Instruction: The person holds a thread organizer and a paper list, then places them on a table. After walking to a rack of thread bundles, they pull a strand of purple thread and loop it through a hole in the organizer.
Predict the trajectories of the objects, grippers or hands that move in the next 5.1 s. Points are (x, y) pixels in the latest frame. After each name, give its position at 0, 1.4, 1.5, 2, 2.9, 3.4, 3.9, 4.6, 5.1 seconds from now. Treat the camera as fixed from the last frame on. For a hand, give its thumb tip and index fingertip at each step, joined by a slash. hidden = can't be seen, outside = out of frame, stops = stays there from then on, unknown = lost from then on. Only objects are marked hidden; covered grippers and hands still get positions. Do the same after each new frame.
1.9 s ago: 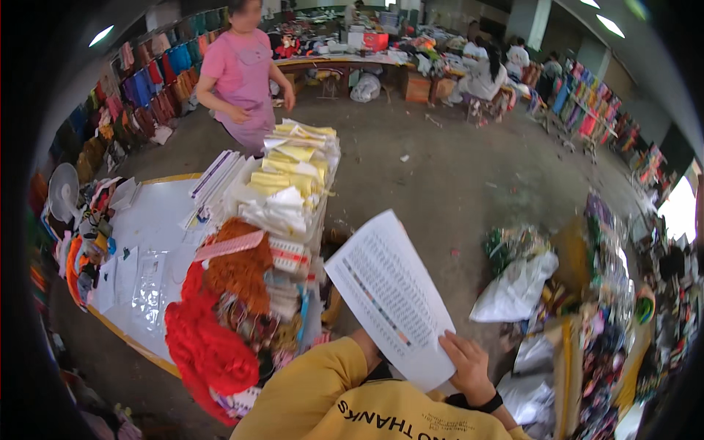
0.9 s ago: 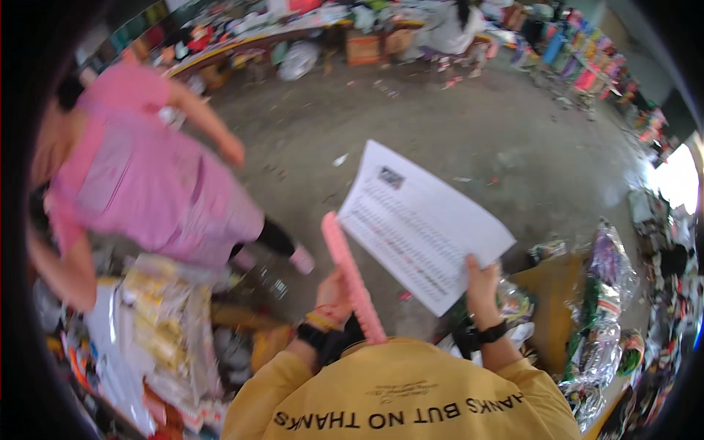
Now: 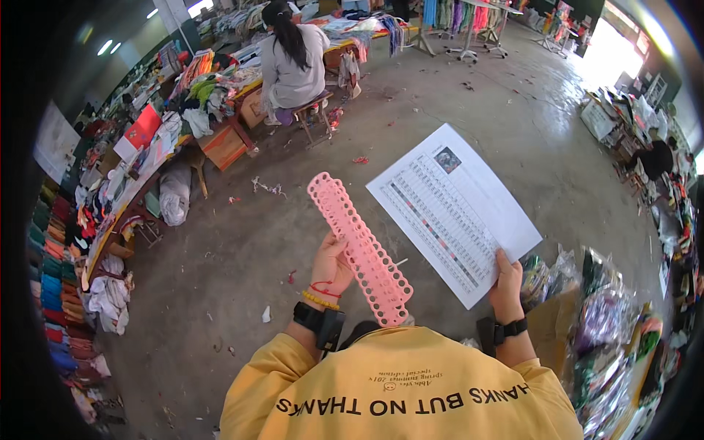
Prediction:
printed paper list: (453, 214) (444, 146) (445, 144) (477, 102) (502, 45) (545, 41) (548, 26) (538, 15) (534, 14)
pink thread organizer: (359, 249) (414, 149) (416, 145) (453, 95) (485, 46) (523, 29) (510, 6) (506, 1) (508, 0)
pink thread organizer: (366, 244) (415, 145) (417, 142) (456, 98) (481, 52) (521, 35) (504, 7) (497, 2) (498, 1)
left hand: (346, 239)/(349, 224) (405, 140)/(413, 140) (408, 136)/(416, 135) (449, 87)/(453, 86) (481, 42)/(480, 43) (518, 25)/(518, 27) (505, 4)/(506, 5) (505, 3)/outside (507, 3)/outside
right hand: (499, 251)/(492, 246) (449, 179)/(448, 172) (450, 176)/(449, 169) (464, 128)/(460, 126) (505, 63)/(503, 62) (547, 57)/(546, 57) (552, 39)/(550, 39) (548, 25)/(545, 25) (546, 25)/(543, 24)

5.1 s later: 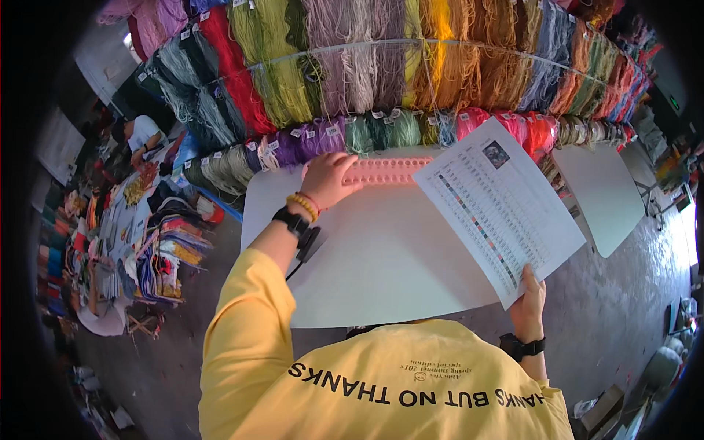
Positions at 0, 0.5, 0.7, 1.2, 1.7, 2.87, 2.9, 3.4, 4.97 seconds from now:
printed paper list: (500, 209) (454, 228) (455, 229) (406, 223) stops
pink thread organizer: (372, 172) (351, 249) (348, 251) (303, 301) (354, 261) (357, 256) (357, 255) (344, 261) (304, 262)
pink thread organizer: (374, 168) (350, 171) stops
left hand: (357, 189)/(354, 161) (370, 272)/(359, 242) (364, 271)/(349, 238) (314, 310)/(297, 289) (372, 270)/(360, 248) (339, 285)/(331, 255) (336, 286)/(328, 256) (302, 288)/(295, 258) (323, 300)/(316, 282)
right hand: (528, 266)/(521, 256) (491, 263)/(484, 254) (490, 263)/(484, 253) (459, 302)/(459, 313) (609, 407)/(568, 424) outside/(525, 417) outside/(528, 419) outside/(545, 419) unknown

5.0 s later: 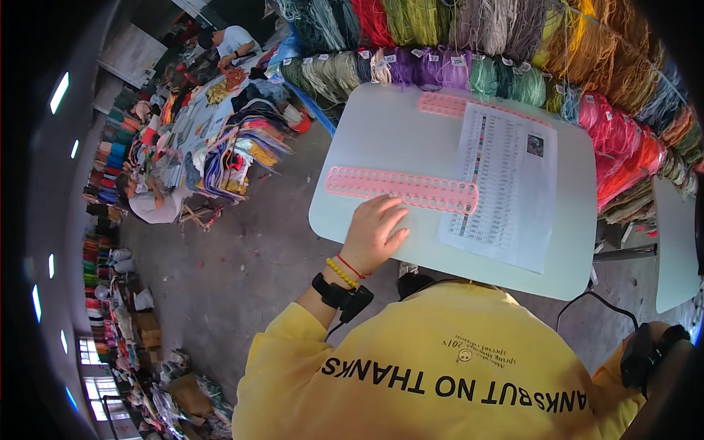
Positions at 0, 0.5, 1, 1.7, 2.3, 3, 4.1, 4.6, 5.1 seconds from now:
pink thread organizer: (401, 189) (401, 189) (400, 180) (396, 179) stops
left hand: (405, 231)/(404, 211) (361, 201)/(357, 180) (357, 190)/(357, 171) (339, 194)/(339, 179) (308, 197)/(305, 180) (279, 193)/(277, 178) (264, 207)/(263, 196) (267, 211)/(266, 200) (273, 207)/(272, 197)

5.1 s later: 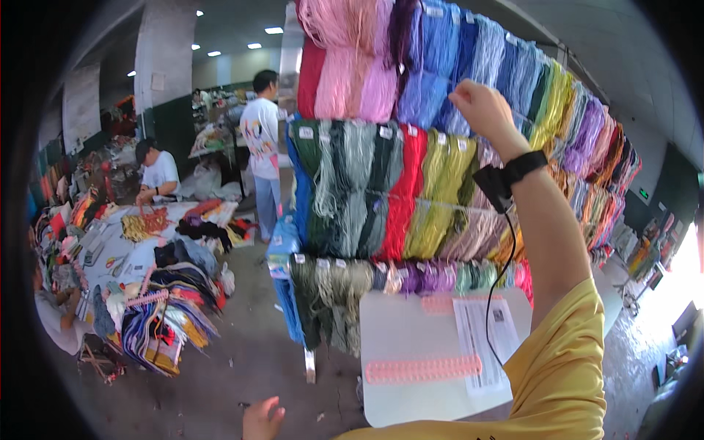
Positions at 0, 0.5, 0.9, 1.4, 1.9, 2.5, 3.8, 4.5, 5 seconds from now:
left hand: (281, 413)/(274, 402) (284, 416)/(277, 406) (287, 415)/(280, 406) (290, 414)/(284, 406) (292, 413)/(286, 404) (295, 413)/(290, 404) (300, 415)/(294, 406) stops
right hand: (453, 96)/(458, 95) (415, 39)/(414, 38) (389, 26)/(401, 29) (397, 29)/(402, 35) (411, 25)/(407, 27) (415, 28)/(410, 33) (421, 34)/(415, 39) (409, 38)/(412, 47) (403, 43)/(406, 45)

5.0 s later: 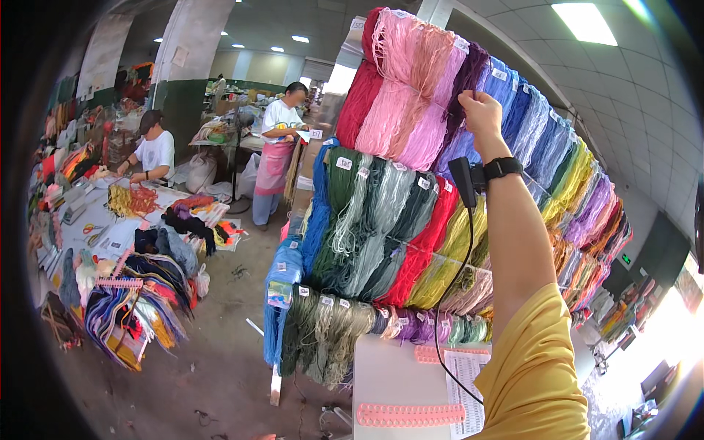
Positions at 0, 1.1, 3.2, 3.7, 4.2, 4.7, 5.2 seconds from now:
dark purple thread strand: (462, 102) (477, 81) (185, 389) (205, 363) (342, 360) (436, 379) (434, 400)
left hand: outside/(274, 437) (251, 218)/(258, 217) (168, 377)/(167, 380) (200, 371)/(202, 368) (298, 334)/(301, 338) (346, 396)/(348, 396) (355, 409)/(347, 409)
right hand: (460, 96)/(460, 98) (469, 90)/(458, 90) (361, 122)/(344, 132) (224, 367)/(227, 359) (380, 305)/(350, 325) (555, 321)/(551, 319) (409, 398)/(406, 398)

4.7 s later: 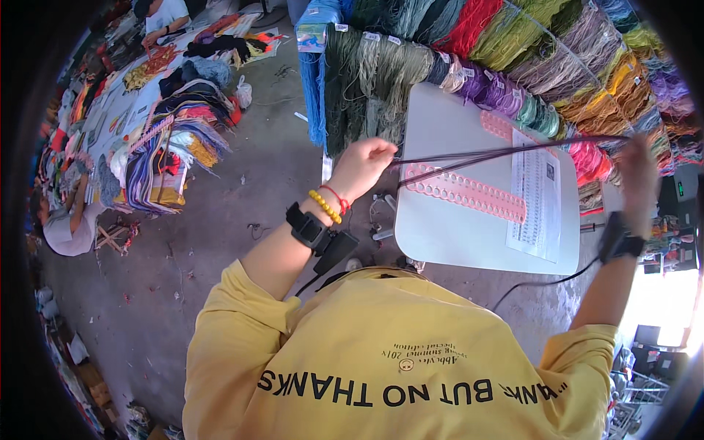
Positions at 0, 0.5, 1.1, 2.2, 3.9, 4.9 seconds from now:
dark purple thread strand: (512, 150) (501, 185) (487, 174) (480, 175) (474, 179) (468, 179)
left hand: (399, 156)/(402, 157) (409, 179)/(400, 180) (405, 190)/(411, 174) (395, 184)/(402, 177) (378, 183)/(383, 184) (379, 201)/(391, 198)
right hand: (645, 154)/(642, 148) (474, 173)/(470, 174) (415, 192)/(413, 189) (403, 180)/(409, 179) (418, 187)/(418, 172) (407, 209)/(400, 165)

